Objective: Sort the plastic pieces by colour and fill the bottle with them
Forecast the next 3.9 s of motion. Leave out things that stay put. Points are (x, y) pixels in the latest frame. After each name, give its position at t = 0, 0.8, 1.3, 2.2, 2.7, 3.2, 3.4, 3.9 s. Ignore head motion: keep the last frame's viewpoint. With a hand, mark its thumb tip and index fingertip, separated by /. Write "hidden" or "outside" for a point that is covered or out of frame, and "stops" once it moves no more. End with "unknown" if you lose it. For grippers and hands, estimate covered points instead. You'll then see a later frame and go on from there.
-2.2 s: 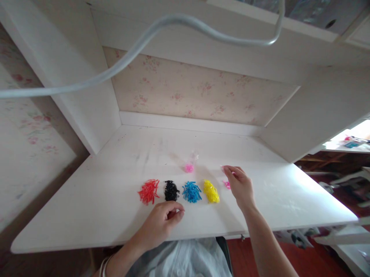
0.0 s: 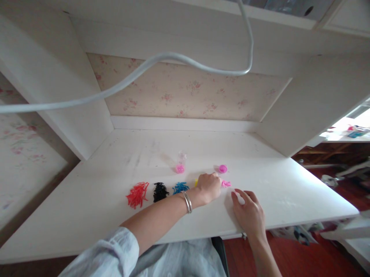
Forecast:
small pink plastic piece: hidden (210, 178) (180, 151) hidden hidden hidden hidden hidden
small pink plastic piece: hidden hidden hidden (209, 178) (183, 150) hidden hidden hidden
left hand: (219, 185)/(219, 186) (208, 177)/(208, 179) (177, 152)/(181, 151) (162, 196)/(168, 197) (163, 211)/(167, 220) (163, 212)/(168, 220) stops
right hand: (234, 193)/(234, 190) (236, 193)/(236, 192) (237, 193)/(236, 192) (212, 178)/(210, 179) (185, 148)/(184, 150) (187, 151)/(185, 152) (189, 151)/(187, 153) (232, 179)/(231, 181)

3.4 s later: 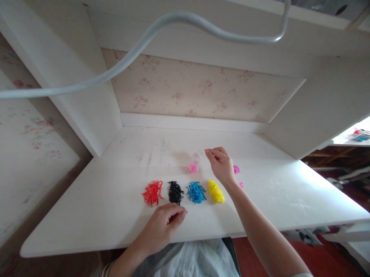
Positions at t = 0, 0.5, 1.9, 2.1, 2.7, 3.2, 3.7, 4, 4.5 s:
small pink plastic piece: hidden hidden (233, 180) (209, 158) (199, 150) hidden hidden hidden hidden
small pink plastic piece: hidden hidden hidden hidden hidden (249, 187) (230, 163) (206, 153) (198, 153)
left hand: (186, 211)/(190, 219) (188, 213)/(190, 220) (231, 178)/(228, 180) (209, 158)/(207, 160) (198, 151)/(198, 153) (189, 176)/(189, 180) (186, 209)/(188, 218) stops
right hand: (208, 151)/(205, 153) (249, 180)/(247, 182) (246, 189)/(242, 189) (249, 190)/(245, 189) (250, 190)/(246, 190) (252, 189)/(248, 189) (237, 163)/(231, 165) (211, 153)/(208, 155) (202, 153)/(198, 153)

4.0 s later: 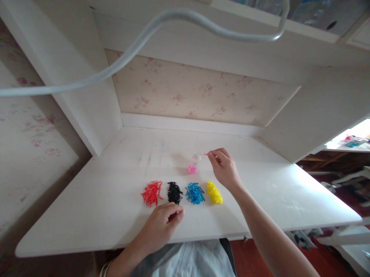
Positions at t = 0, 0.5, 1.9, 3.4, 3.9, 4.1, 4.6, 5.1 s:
small pink plastic piece: (205, 155) (197, 154) hidden hidden hidden hidden hidden hidden
small pink plastic piece: hidden hidden hidden hidden (240, 187) (241, 186) (233, 173) (201, 153)
right hand: (211, 154)/(207, 156) (201, 154)/(198, 154) (187, 179)/(187, 183) (245, 191)/(242, 188) (244, 188)/(240, 189) (246, 188)/(241, 190) (239, 175)/(235, 176) (206, 153)/(202, 152)

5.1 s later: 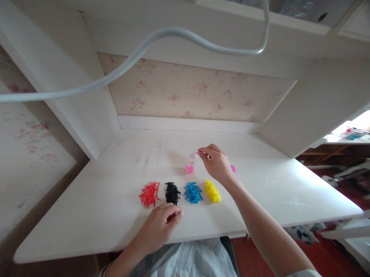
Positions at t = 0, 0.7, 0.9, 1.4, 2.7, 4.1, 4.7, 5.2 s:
small pink plastic piece: hidden hidden hidden (231, 181) (195, 149) hidden hidden hidden
small pink plastic piece: hidden hidden hidden hidden (242, 187) (196, 153) hidden hidden
left hand: (182, 212)/(184, 220) (185, 213)/(186, 222) (201, 211)/(202, 220) (231, 186)/(228, 185) (193, 147)/(193, 149) (183, 213)/(184, 223) (186, 214)/(186, 224) (231, 200)/(226, 201)
right hand: (202, 152)/(198, 152) (221, 161)/(218, 162) (245, 180)/(242, 181) (242, 191)/(239, 188) (247, 190)/(243, 190) (200, 153)/(197, 154) (237, 175)/(234, 177) (241, 184)/(237, 183)

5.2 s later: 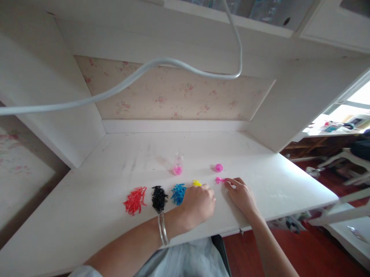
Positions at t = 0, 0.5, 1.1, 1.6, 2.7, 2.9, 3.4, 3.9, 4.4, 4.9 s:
small pink plastic piece: hidden hidden (214, 170) (178, 152) hidden hidden hidden hidden hidden hidden
small pink plastic piece: hidden (226, 180) (231, 179) (230, 180) (221, 177) (198, 166) (179, 154) hidden hidden hidden
left hand: (215, 198)/(211, 200) (216, 181)/(216, 183) (213, 172)/(212, 175) (177, 153)/(177, 153) (165, 175)/(169, 177) (169, 212)/(173, 215) (167, 216)/(170, 223) (168, 217)/(172, 223) (204, 199)/(204, 203) (214, 183)/(211, 184)
right hand: (227, 182)/(224, 181) (231, 181)/(227, 182) (235, 180)/(232, 182) (235, 181)/(233, 183) (225, 178)/(223, 179) (202, 168)/(199, 170) (183, 154)/(181, 155) (208, 165)/(206, 167) (227, 185)/(226, 182) (231, 183)/(228, 184)

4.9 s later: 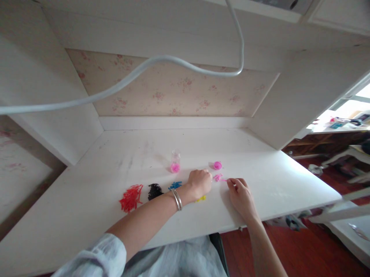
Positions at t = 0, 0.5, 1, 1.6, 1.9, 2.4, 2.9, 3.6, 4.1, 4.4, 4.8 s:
small pink plastic piece: hidden (210, 174) (174, 150) hidden hidden hidden hidden hidden hidden hidden hidden
small pink plastic piece: (225, 180) (229, 181) (229, 180) (228, 180) (207, 167) (175, 149) hidden hidden hidden hidden hidden
small pink plastic piece: hidden hidden hidden hidden hidden hidden hidden hidden hidden (216, 176) (191, 161)
left hand: (211, 181)/(208, 182) (208, 173)/(207, 175) (172, 149)/(172, 150) (166, 151)/(168, 153) (164, 203)/(166, 208) (164, 213)/(166, 223) (165, 213)/(168, 223) (215, 188)/(211, 189) (216, 178)/(216, 178) (212, 173)/(212, 176) (188, 160)/(190, 162)
right hand: (229, 182)/(226, 182) (233, 180)/(230, 181) (233, 180)/(231, 182) (231, 181)/(230, 183) (211, 169)/(208, 170) (180, 149)/(178, 149) (199, 155)/(198, 157) (225, 179)/(222, 174) (224, 178)/(220, 175) (226, 178)/(223, 177) (229, 177)/(226, 177)

